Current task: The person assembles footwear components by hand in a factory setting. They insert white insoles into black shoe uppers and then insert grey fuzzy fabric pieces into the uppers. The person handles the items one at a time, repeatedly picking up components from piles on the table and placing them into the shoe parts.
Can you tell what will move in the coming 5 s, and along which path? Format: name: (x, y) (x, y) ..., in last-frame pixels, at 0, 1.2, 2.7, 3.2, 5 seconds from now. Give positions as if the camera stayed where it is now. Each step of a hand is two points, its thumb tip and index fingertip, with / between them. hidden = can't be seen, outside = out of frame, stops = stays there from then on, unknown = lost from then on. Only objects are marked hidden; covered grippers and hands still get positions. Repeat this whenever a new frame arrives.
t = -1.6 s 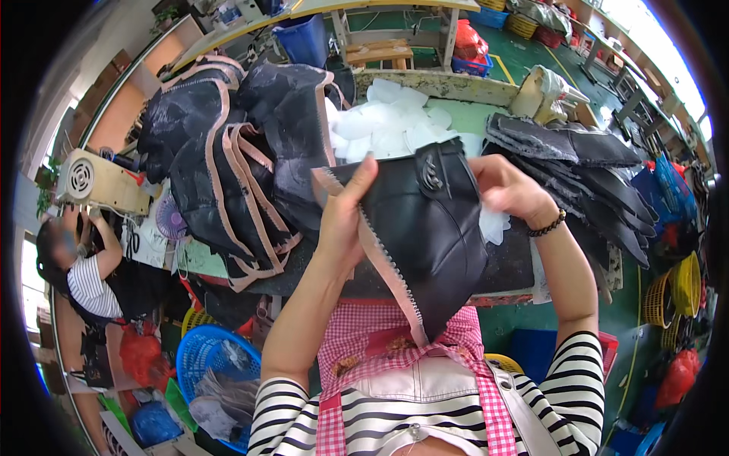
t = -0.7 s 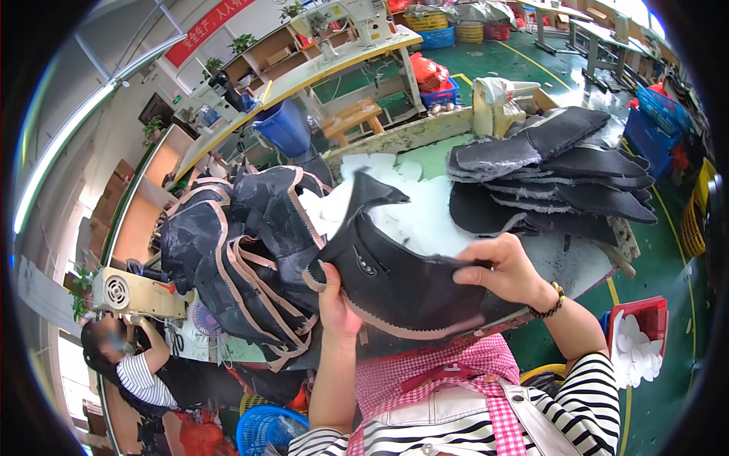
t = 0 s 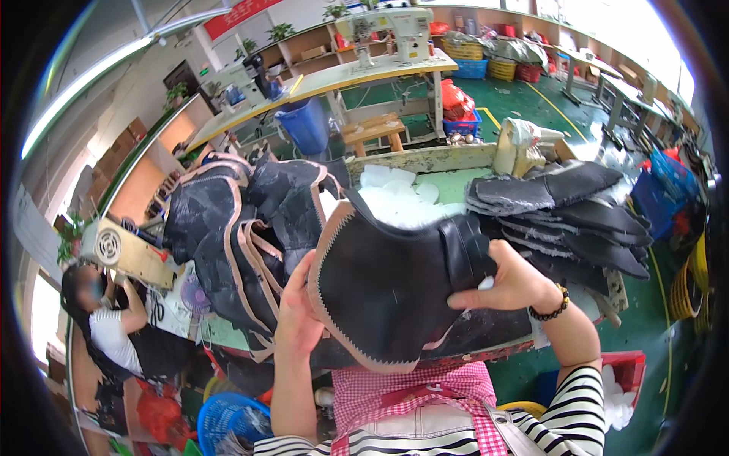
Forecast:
black shoe upper with grey fur lining: (393, 285) (357, 357) (387, 293) (387, 299) outside
left hand: (299, 288)/(315, 251) (308, 390)/(307, 385) (387, 379)/(387, 362) (372, 375)/(377, 357) outside
right hand: (453, 303)/(453, 279) (435, 330)/(419, 325) (401, 339)/(394, 333) (423, 343)/(402, 338) (383, 333)/(379, 329)

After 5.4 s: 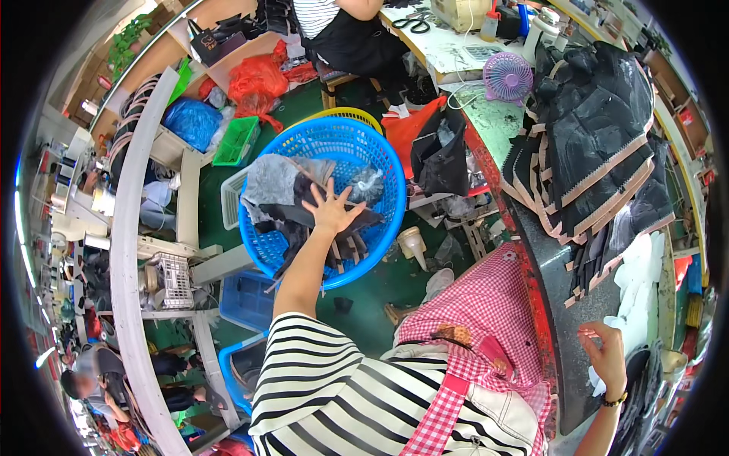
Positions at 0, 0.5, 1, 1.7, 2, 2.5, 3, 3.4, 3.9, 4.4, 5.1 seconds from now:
black shoe upper with grey fur lining: (302, 196) (284, 231) (284, 216) hidden hidden hidden hidden hidden hidden hidden hidden
black shoe upper with tan trim: hidden hidden hidden (558, 94) (706, 211) (618, 280) (618, 280) (618, 280) (618, 280) (615, 291) (606, 327)
white half-moon toe insert: hidden hidden hidden hidden hidden hidden (626, 349) (647, 353) (587, 348) (580, 347) (605, 398)
stack of black shoe uppers: (642, 243) (642, 243) (642, 243) (642, 243) hidden hidden hidden hidden hidden hidden (657, 250)
left hand: (364, 211)/(344, 188) (303, 216)/(288, 207) (312, 217)/(309, 190) (589, 44)/(583, 32) (679, 209)/(695, 217) (600, 355)/(608, 355) (599, 351)/(599, 352) (646, 325)/(644, 324) (573, 310)/(569, 310) (576, 273)/(597, 274) (638, 261)/(649, 236)
right hand: (585, 338)/(584, 329) (572, 345)/(572, 337) (570, 324)/(568, 318) (599, 374)/(600, 368) (619, 356)/(622, 350) (600, 378)/(601, 368) (599, 379)/(599, 366) (595, 376)/(597, 367) (586, 359)/(583, 359) (581, 358)/(600, 357) (637, 307)/(638, 292)

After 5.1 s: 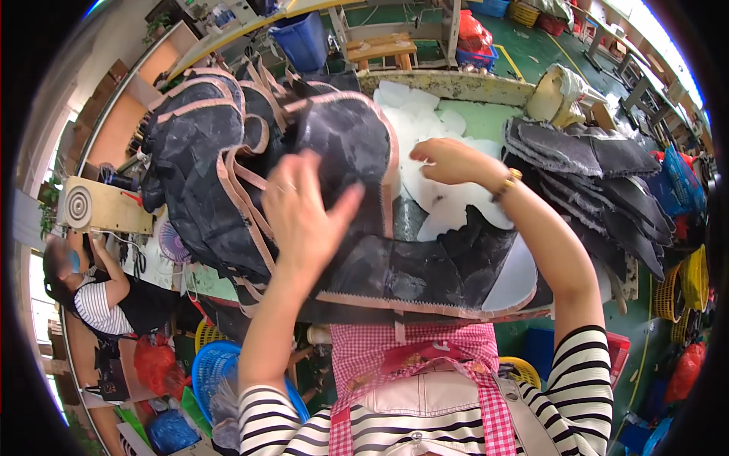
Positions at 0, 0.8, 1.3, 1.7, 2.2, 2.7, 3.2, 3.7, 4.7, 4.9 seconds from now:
white notched heel insert: hidden hidden hidden hidden hidden hidden hidden (378, 127) (360, 167) (393, 210)
stack of black shoe uppers: (342, 154) (268, 157) stops
left hand: (345, 195)/(317, 171) (358, 163)/(354, 155) (383, 168)/(378, 162) (382, 165)/(380, 162) (375, 166)/(375, 164) (376, 167)/(377, 164) (386, 152)/(394, 149) (378, 148)/(381, 137) (372, 178)/(369, 171) (390, 246)/(364, 208)
right hand: (428, 170)/(414, 159) (395, 159)/(386, 148) (424, 165)/(424, 142) (426, 173)/(437, 167) (414, 180)/(431, 168) (412, 179)/(428, 168) (415, 179)/(428, 171) (413, 176)/(426, 169) (397, 148)/(391, 159) (419, 226)/(402, 204)

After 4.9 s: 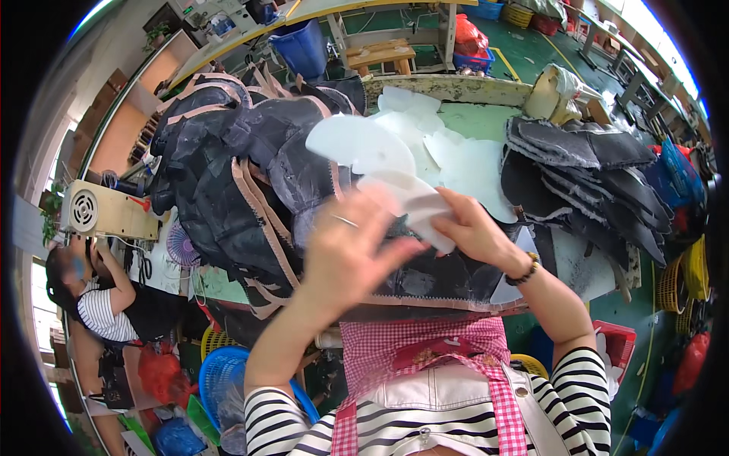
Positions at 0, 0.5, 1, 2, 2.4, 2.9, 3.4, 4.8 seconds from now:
black shoe upper with tan trim: (421, 285) (421, 285) (421, 285) (424, 258) (427, 315) (430, 224) (432, 263) (499, 227)
white notched heel insert: (412, 203) (504, 207) (402, 269) (396, 270) hidden hidden hidden hidden
white curved insert: (360, 144) (384, 161) (378, 189) stops
grey and black fuzzy lining: hidden hidden hidden hidden hidden hidden (598, 166) (580, 129)
left hand: (411, 237)/(387, 199) (386, 188)/(380, 171) (382, 274)/(376, 287) (373, 294)/(375, 289) (410, 321)/(408, 287) (408, 293)/(402, 274) (427, 294)/(425, 267) (547, 177)/(530, 141)
right hand: (436, 219)/(419, 198) (508, 232)/(500, 214) (428, 294)/(418, 270) (403, 299)/(411, 291) (428, 318)/(443, 293) (490, 156)/(484, 140) (458, 302)/(453, 274) unknown

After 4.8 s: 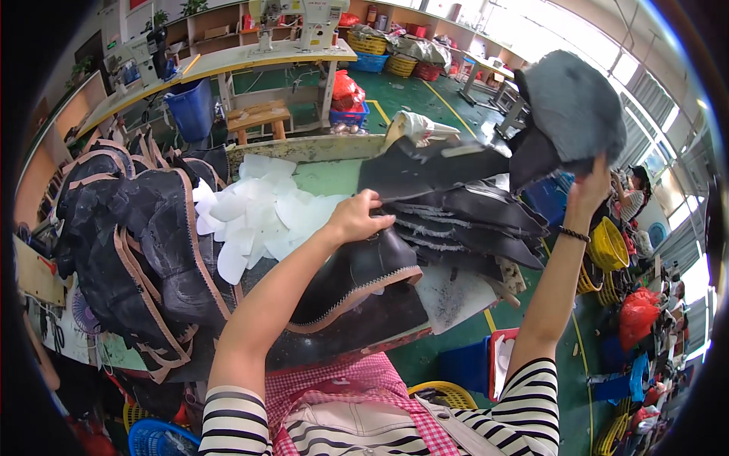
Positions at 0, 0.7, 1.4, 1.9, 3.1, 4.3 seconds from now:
black shoe upper with tan trim: (353, 274) (371, 293) (326, 414) (286, 419) (270, 417) (280, 361)
grey and black fuzzy lining: (431, 169) (431, 190) (463, 205) (289, 317) (263, 333) (303, 301)
grey and black fuzzy lining: (564, 114) (400, 183) (389, 188) (297, 196) (363, 174) (363, 174)
left hand: (391, 220)/(375, 190) (401, 237)/(396, 209) (367, 360)/(323, 349) (287, 381)/(283, 354) (256, 408)/(244, 392) (292, 329)/(274, 331)
right hand: (593, 148)/(584, 147) (438, 188)/(430, 195) (406, 237)/(403, 228) (330, 284)/(333, 259) (288, 373)/(272, 344) (334, 302)/(336, 289)

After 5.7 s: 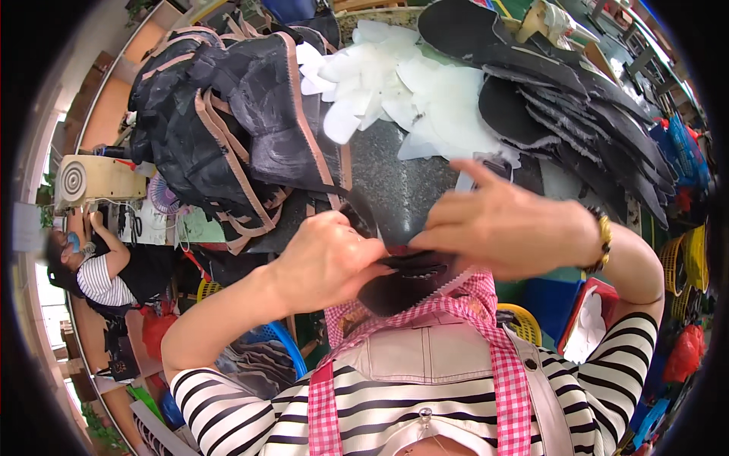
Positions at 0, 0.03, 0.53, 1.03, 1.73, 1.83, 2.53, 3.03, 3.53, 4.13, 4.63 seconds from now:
black shoe upper with tan trim: (408, 285) (406, 288) (418, 271) (406, 283) (430, 259) (422, 256) (417, 267) (426, 288) (410, 290) (417, 215) (411, 218)
grey and black fuzzy lining: (404, 260) (402, 264) (405, 232) (401, 241) (412, 173) (402, 171) (386, 188) (385, 206) (384, 196) (393, 161) (428, 143)
left hand: (381, 276)/(375, 261) (381, 276)/(375, 261) (384, 257)/(381, 230) (387, 258)/(384, 241) (368, 206)/(372, 195) (362, 199)/(358, 168) (377, 236)/(346, 215) (376, 245)/(336, 248) (361, 235)/(372, 197) (365, 231)/(364, 217) (401, 229)/(401, 209)
right hand: (469, 256)/(462, 251) (462, 265)/(452, 259) (439, 231)/(432, 217) (430, 260)/(426, 235) (459, 214)/(457, 182) (447, 208)/(446, 181) (440, 225)/(433, 198) (421, 257)/(434, 224) (393, 256)/(465, 229) (472, 159)/(510, 145) (421, 228)/(415, 206)

